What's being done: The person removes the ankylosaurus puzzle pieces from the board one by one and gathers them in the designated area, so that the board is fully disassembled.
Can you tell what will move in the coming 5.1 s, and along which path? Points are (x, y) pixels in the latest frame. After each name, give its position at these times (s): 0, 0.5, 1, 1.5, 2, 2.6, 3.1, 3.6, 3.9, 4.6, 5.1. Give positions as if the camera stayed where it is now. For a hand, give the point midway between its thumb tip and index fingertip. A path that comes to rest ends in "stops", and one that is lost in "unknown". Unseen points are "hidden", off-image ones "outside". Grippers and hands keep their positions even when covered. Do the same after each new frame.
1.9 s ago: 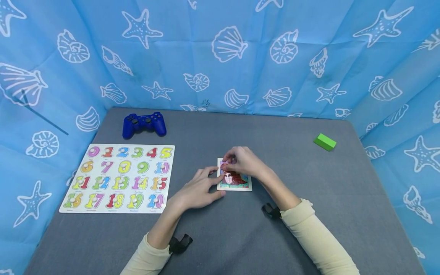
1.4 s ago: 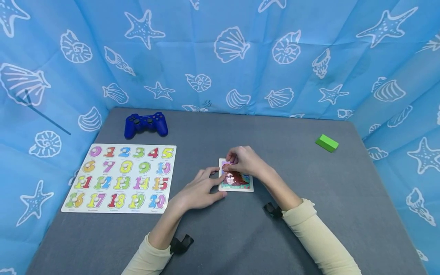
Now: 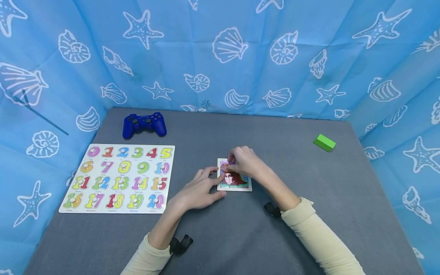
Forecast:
pink and red corner puzzle piece: (225, 165) (225, 165) (225, 165) (221, 165) (223, 162) (249, 159) (265, 158) stops
right hand: (230, 167) (231, 167) (231, 167) (226, 164) (228, 162) (253, 159) (268, 157) (271, 158) (269, 157) (247, 163) (233, 166)

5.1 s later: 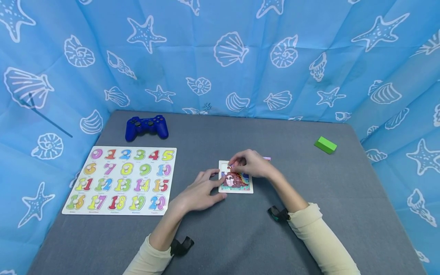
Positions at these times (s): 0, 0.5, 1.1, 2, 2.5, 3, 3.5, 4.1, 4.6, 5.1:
purple and orange edge puzzle piece: (235, 167) (235, 166) (235, 166) (236, 168) (238, 165) (256, 162) (278, 159) stops
right hand: (235, 168) (234, 169) (234, 169) (236, 168) (239, 167) (257, 162) (279, 159) (281, 161) (280, 161) (274, 161)

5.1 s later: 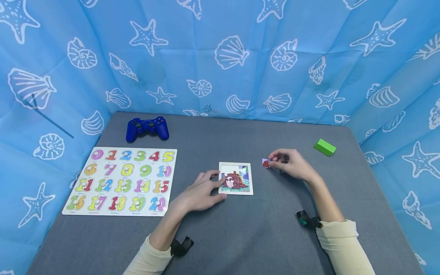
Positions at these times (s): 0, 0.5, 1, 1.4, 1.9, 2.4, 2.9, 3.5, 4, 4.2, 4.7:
purple and green corner puzzle piece: (244, 170) (244, 170) (244, 169) (243, 170) (243, 170) (243, 170) (242, 168) (258, 164) (279, 160) (285, 160) (288, 164)
right hand: (273, 163) (259, 166) (245, 170) (244, 173) (245, 173) (245, 174) (245, 170) (260, 163) (284, 158) (288, 159) (294, 162)

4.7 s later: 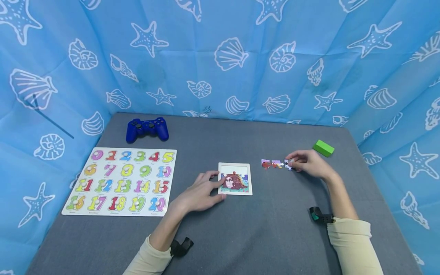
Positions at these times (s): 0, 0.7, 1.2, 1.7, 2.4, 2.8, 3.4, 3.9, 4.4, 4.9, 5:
blue dinosaur face puzzle piece: (226, 179) (226, 179) (226, 179) (226, 179) (225, 178) (225, 178) (225, 179) (229, 176) (249, 172) (266, 173) (267, 173)
right hand: (292, 163) (292, 163) (281, 163) (254, 169) (228, 178) (228, 178) (228, 179) (233, 176) (254, 171) (271, 172) (271, 173)

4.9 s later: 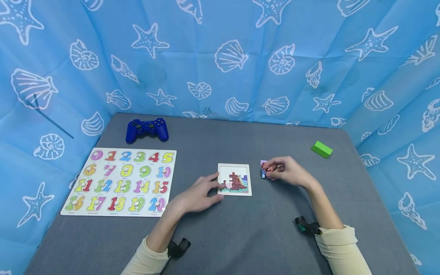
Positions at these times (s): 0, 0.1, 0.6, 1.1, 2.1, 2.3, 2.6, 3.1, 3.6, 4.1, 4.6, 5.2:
brown dinosaur body puzzle piece: (234, 180) (234, 180) (234, 180) (234, 180) (234, 180) (234, 180) (234, 180) (235, 178) (235, 178) (239, 177) (260, 177) (278, 174)
right hand: (270, 173) (271, 174) (270, 173) (270, 174) (252, 173) (244, 175) (239, 176) (238, 178) (239, 178) (244, 177) (265, 175) (282, 171)

